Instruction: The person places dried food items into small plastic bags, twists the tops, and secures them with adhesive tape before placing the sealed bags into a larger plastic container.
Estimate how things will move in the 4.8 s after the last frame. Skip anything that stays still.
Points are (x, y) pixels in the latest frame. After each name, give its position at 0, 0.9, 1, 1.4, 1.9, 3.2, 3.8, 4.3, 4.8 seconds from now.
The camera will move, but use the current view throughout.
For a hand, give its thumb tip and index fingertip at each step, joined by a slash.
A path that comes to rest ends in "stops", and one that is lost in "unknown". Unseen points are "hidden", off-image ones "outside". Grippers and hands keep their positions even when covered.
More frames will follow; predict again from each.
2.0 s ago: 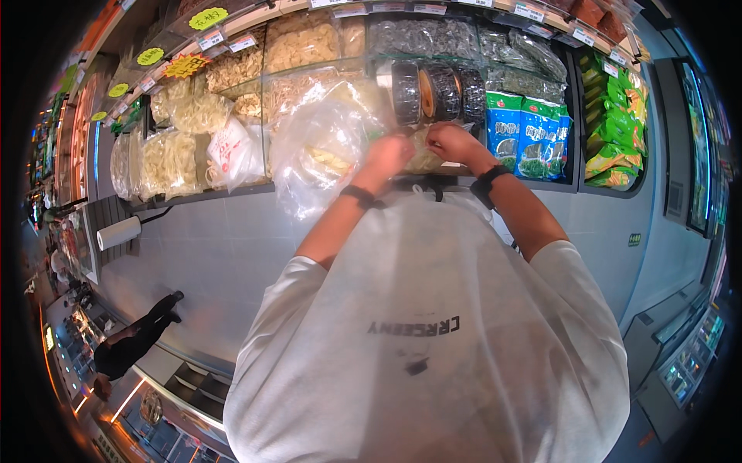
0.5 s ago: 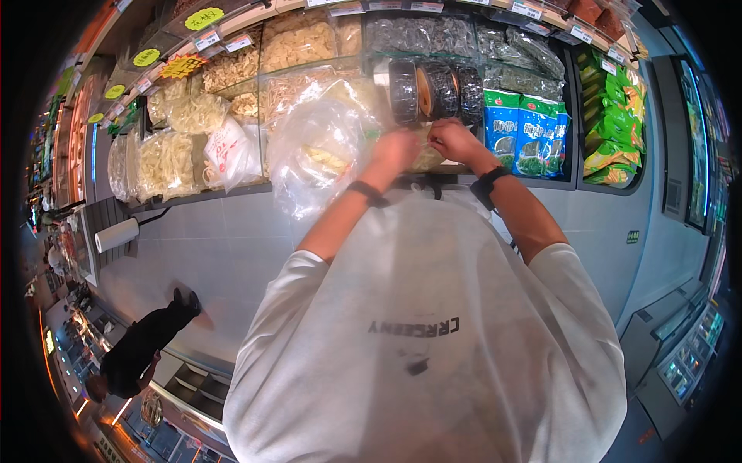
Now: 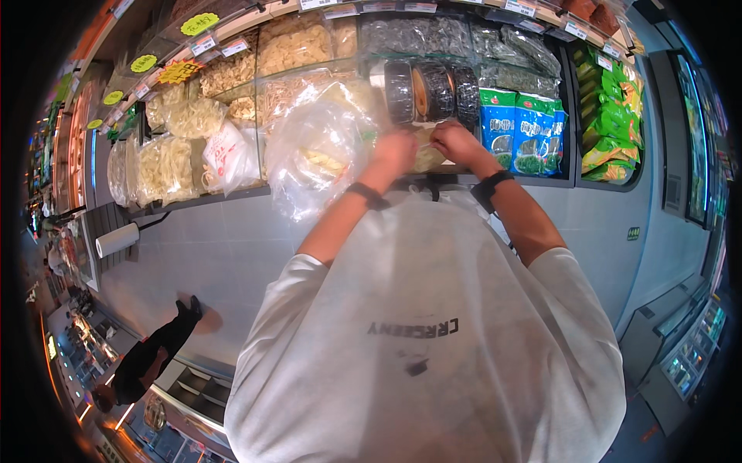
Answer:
filled zip bag of pale dried strips: (424, 152) (427, 152) (426, 152) (428, 153) (431, 152) (429, 150) (432, 152) (387, 145) (270, 240)
left hand: (413, 145)/(410, 146) (421, 145)/(418, 144) (420, 146)/(418, 145) (421, 145)/(416, 145) (429, 146)/(426, 145) (420, 151)/(416, 147) (426, 153)/(423, 153) (320, 190)/(328, 164) (257, 319)/(256, 276)
right hand: (434, 145)/(435, 141) (433, 148)/(434, 144) (434, 147)/(436, 143) (439, 146)/(439, 142) (447, 150)/(447, 146) (456, 149)/(454, 144) (447, 152)/(447, 151) (420, 112)/(413, 103) (304, 166)/(299, 159)

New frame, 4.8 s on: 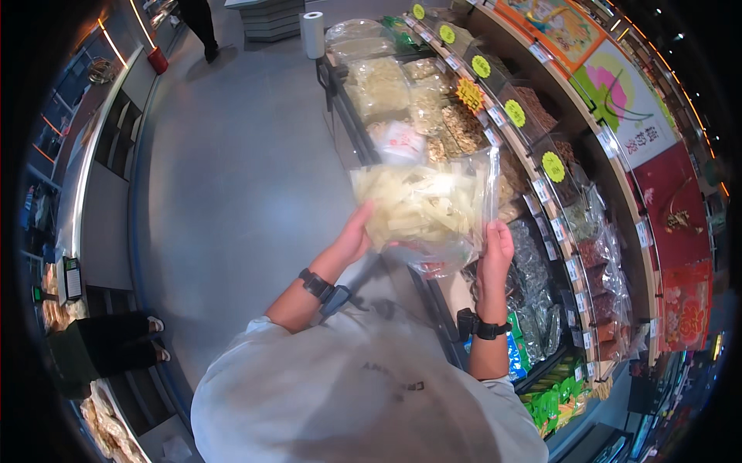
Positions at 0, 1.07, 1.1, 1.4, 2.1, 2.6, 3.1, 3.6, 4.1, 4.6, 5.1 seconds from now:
filled zip bag of pale dried strips: (422, 208) (367, 97) (369, 95) (392, 87) stops
white plastic packet with red print: (398, 142) (398, 142) (398, 142) (398, 142) (403, 123) (396, 132) (395, 145) (402, 135) (405, 130) (401, 139) (395, 144)
stack of empty zip bags: hidden hidden hidden hidden hidden hidden hidden hidden hidden (410, 177) (438, 171)
single clear zip bag: hidden hidden hidden hidden hidden hidden hidden hidden hidden (438, 190) (470, 219)
left hand: (371, 205)/(391, 199) (334, 92)/(344, 100) (338, 88)/(348, 96) (363, 79)/(363, 88) (383, 129)/(380, 142) (384, 138)/(387, 149) (379, 131)/(382, 140) (379, 125)/(387, 118) (394, 141)/(407, 126) (396, 164)/(409, 153) (433, 152)/(435, 154)
right hand: (498, 227)/(493, 222) (407, 101)/(398, 101) (408, 98)/(400, 98) (413, 110)/(415, 113) (404, 133)/(403, 133) (377, 142)/(382, 140) (376, 154)/(382, 151) (383, 140)/(386, 142) (424, 127)/(423, 125) (456, 203)/(460, 204) (476, 238)/(481, 240)

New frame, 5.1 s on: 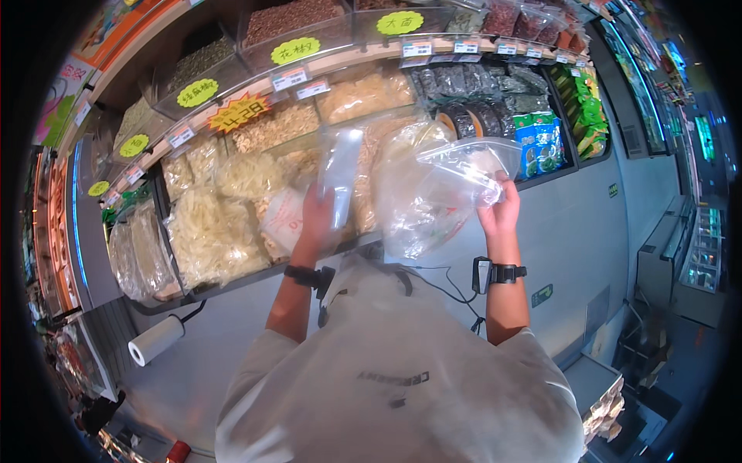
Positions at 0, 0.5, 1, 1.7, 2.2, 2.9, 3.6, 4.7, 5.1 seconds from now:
stack of empty zip bags: (341, 174) (461, 96) stops
single clear zip bag: (464, 176) (533, 152) (521, 133) (527, 158) (549, 163) (540, 162) (526, 158) (510, 149) (507, 151)
left hand: (335, 190)/(333, 184) (458, 102)/(456, 83) (504, 131)/(508, 136) (505, 180)/(504, 172) (549, 165)/(543, 149) (529, 161)/(524, 158) (525, 158)/(522, 158) (507, 157)/(497, 153) (497, 167)/(492, 159)
right hand: (495, 181)/(498, 175) (559, 163)/(558, 157) (542, 122)/(538, 121) (543, 131)/(536, 128) (547, 131)/(542, 130) (531, 132)/(528, 129) (526, 147)/(521, 147) (514, 140)/(509, 136) (526, 142)/(519, 137)

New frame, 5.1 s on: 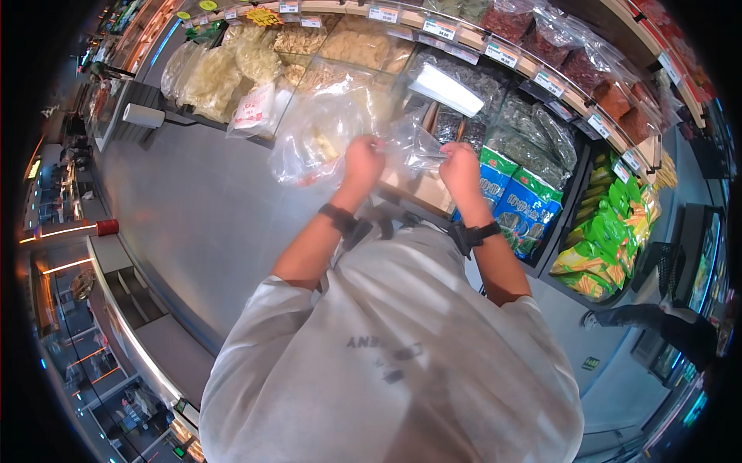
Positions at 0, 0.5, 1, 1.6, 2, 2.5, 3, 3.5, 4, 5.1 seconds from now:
single clear zip bag: (410, 146) (428, 155) (403, 176) (412, 189) (390, 185) (393, 175) (384, 176) (397, 171) (398, 162) (387, 164)
left hand: (378, 148)/(381, 139) (378, 174)/(379, 171) (379, 170)/(384, 163) (375, 182)/(381, 181) (358, 175)/(364, 179) (380, 179)/(379, 182) (371, 189)/(373, 193) (383, 180)/(386, 173) (385, 178)/(386, 175) (373, 169)/(379, 174)
right hand: (451, 159)/(445, 148) (454, 169)/(451, 165) (429, 171)/(426, 169) (435, 167)/(438, 163) (309, 158)/(308, 155) (335, 139)/(329, 120) (340, 144)/(329, 122) (363, 120)/(344, 113) (349, 140)/(338, 121) (341, 105)/(343, 89)

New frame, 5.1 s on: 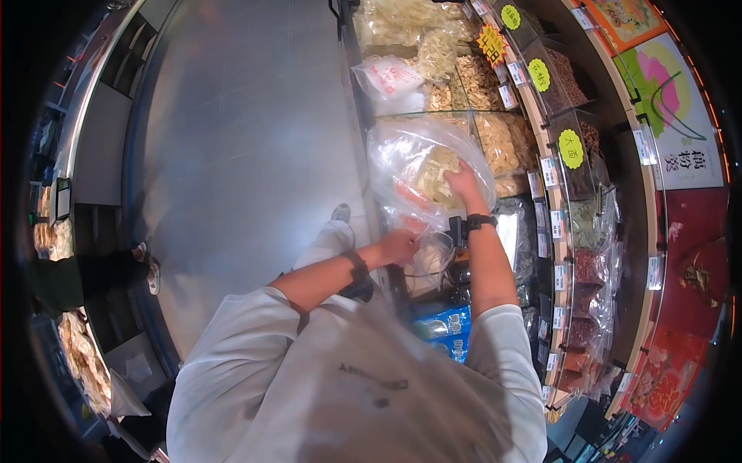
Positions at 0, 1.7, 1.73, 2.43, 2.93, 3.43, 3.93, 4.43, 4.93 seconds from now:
single clear zip bag: (428, 256) (439, 269) (439, 269) (438, 267) (443, 275) (431, 284) (425, 277) (401, 257) (397, 249)
handful of pale dried strips: (441, 176) (434, 179) (434, 178) (472, 229) (467, 278) (452, 266) (441, 256) (417, 250) (408, 240)
left hand: (416, 248)/(414, 253) (430, 260)/(426, 268) (431, 260)/(426, 267) (429, 257)/(427, 261) (435, 267)/(431, 274) (434, 278)/(437, 277) (430, 269)/(427, 271) (410, 257)/(409, 258) (406, 263)/(405, 258)
right hand: (442, 172)/(454, 160) (438, 192)/(443, 171) (438, 193)/(443, 171) (469, 241)/(480, 217) (468, 292)/(478, 274) (452, 281)/(463, 263) (432, 266)/(443, 255) (410, 252)/(420, 247) (402, 247)/(409, 238)

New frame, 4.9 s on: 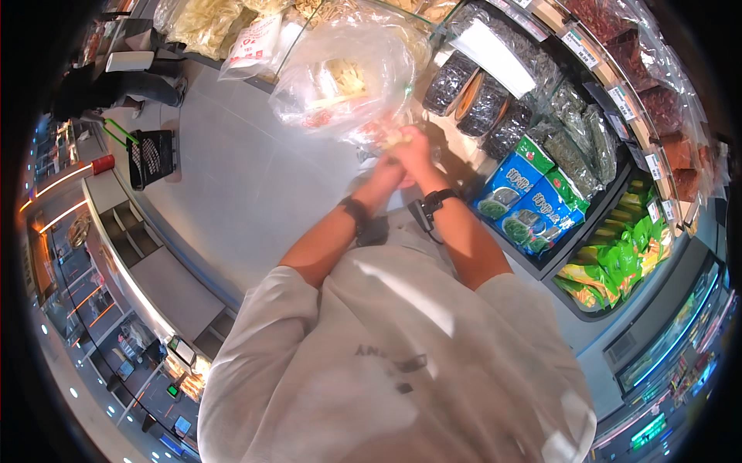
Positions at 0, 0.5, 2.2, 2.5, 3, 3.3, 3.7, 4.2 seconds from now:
single clear zip bag: (391, 153) (400, 148) (420, 143) (422, 142) (432, 131) (437, 157) (416, 191) (422, 193)
handful of pale dried strips: (397, 135) (408, 127) (438, 122) (441, 120) (436, 130) (442, 157) hidden hidden
left hand: (410, 159)/(408, 153) (408, 154)/(414, 152) (428, 157)/(426, 131) (429, 157)/(419, 128) (424, 144)/(405, 120) (410, 170)/(405, 169) (405, 197)/(398, 196) (406, 197)/(405, 194)
right hand: (395, 146)/(396, 132) (419, 146)/(409, 138) (434, 150)/(424, 137) (440, 152)/(430, 145) (451, 157)/(454, 154) (450, 181)/(457, 177) (427, 188)/(414, 187) (433, 133)/(434, 129)

